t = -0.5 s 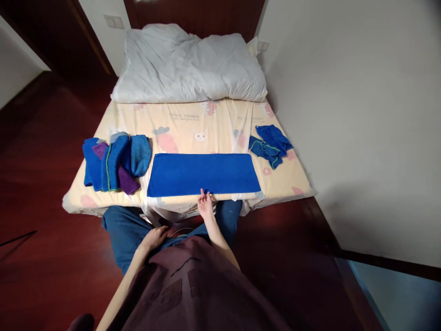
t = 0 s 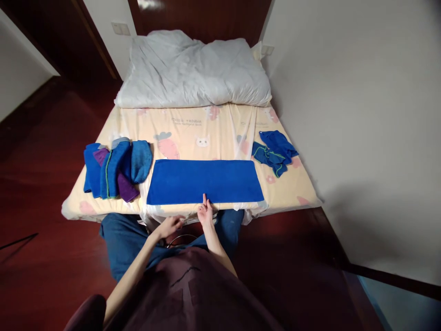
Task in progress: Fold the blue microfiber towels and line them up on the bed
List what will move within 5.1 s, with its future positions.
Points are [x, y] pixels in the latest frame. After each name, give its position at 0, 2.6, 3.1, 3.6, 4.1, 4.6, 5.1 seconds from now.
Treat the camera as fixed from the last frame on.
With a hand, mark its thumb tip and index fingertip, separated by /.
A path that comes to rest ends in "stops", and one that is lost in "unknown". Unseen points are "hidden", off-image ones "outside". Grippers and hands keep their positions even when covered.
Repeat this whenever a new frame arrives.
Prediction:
blue microfiber towel: [205, 181] [207, 149] [175, 143] [175, 164] [181, 192] [178, 147] [184, 182]
left hand: [181, 225]/[184, 223] [171, 106]/[171, 118] [109, 97]/[117, 106] [116, 140]/[114, 125] [141, 155]/[144, 148] [139, 172]/[144, 166] [160, 202]/[159, 200]

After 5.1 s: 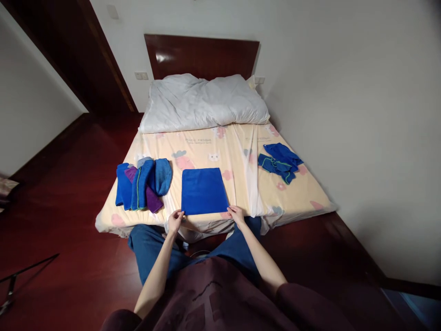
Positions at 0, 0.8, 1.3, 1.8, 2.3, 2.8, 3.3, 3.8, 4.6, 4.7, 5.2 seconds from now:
left hand: [184, 210]/[182, 210] [184, 194]/[184, 199] [185, 173]/[184, 176] [186, 171]/[187, 170] [187, 170]/[188, 170] [198, 176]/[197, 171] [201, 192]/[199, 184] [187, 216]/[186, 205] [188, 225]/[190, 212] [185, 225]/[186, 213] [186, 214]/[193, 205]
right hand: [226, 205]/[228, 208] [223, 190]/[224, 191] [219, 172]/[219, 174] unknown

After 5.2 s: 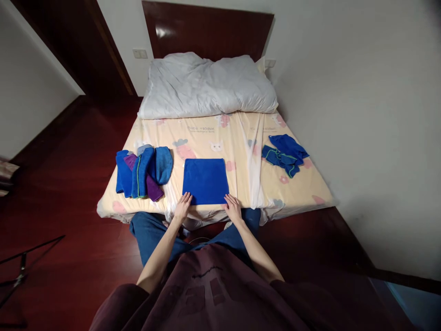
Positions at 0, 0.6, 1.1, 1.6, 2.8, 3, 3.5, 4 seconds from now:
left hand: [186, 204]/[193, 195] [184, 203]/[191, 195] [182, 209]/[187, 202] [183, 201]/[184, 201] [182, 198]/[181, 200] [180, 199]/[179, 197] [188, 206]/[191, 195] [183, 206]/[190, 198]

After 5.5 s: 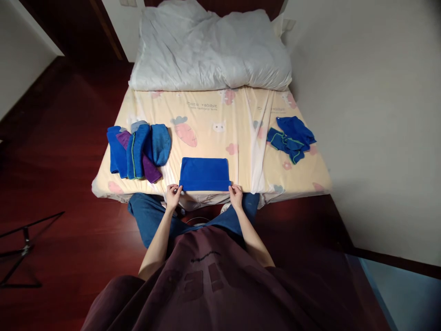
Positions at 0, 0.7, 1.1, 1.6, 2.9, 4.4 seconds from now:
blue microfiber towel: [205, 175] [204, 174] [204, 174] [205, 179] [204, 180] [203, 185]
left hand: [181, 186]/[180, 188] [185, 192]/[190, 182] [184, 190]/[190, 179] [181, 196]/[186, 185] [179, 184]/[176, 181] [179, 198]/[186, 186]
right hand: [231, 186]/[230, 188] [224, 192]/[222, 181] [226, 189]/[223, 179] [230, 195]/[227, 185] [231, 185]/[233, 184] [228, 196]/[221, 185]

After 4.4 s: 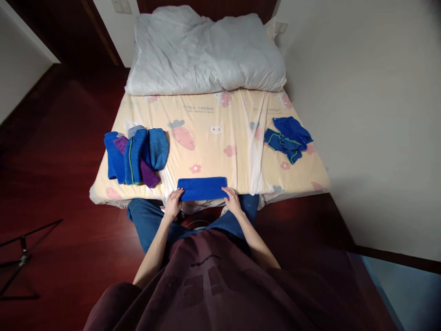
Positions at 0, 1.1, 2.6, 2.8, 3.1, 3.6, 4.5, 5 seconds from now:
blue microfiber towel: [203, 188] [202, 187] [204, 187] [203, 186] [200, 182] [165, 152] [159, 149] [159, 149]
left hand: [179, 202]/[185, 189] [177, 188]/[174, 186] [187, 189]/[190, 183] [187, 191]/[190, 185] [186, 191]/[188, 186] [167, 169]/[163, 165] [180, 206]/[182, 206] [203, 207]/[206, 209]
right hand: [228, 198]/[220, 188] [226, 184]/[229, 182] [223, 188]/[225, 191] unknown

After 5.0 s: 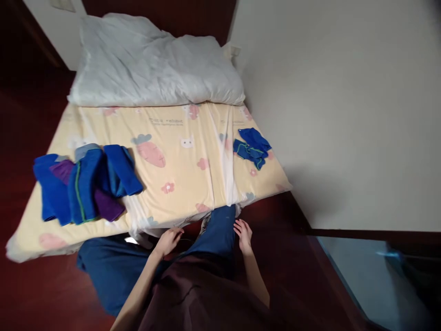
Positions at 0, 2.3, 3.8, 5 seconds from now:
blue microfiber towel with white tag: [255, 140] [253, 125] [191, 215] [158, 230]
left hand: [181, 234]/[186, 235] [162, 254]/[166, 246] [161, 235]/[164, 233] [20, 263]/[20, 262]
right hand: [242, 219]/[240, 220] [280, 89]/[309, 57] [198, 233]/[194, 232] [241, 206]/[237, 201]

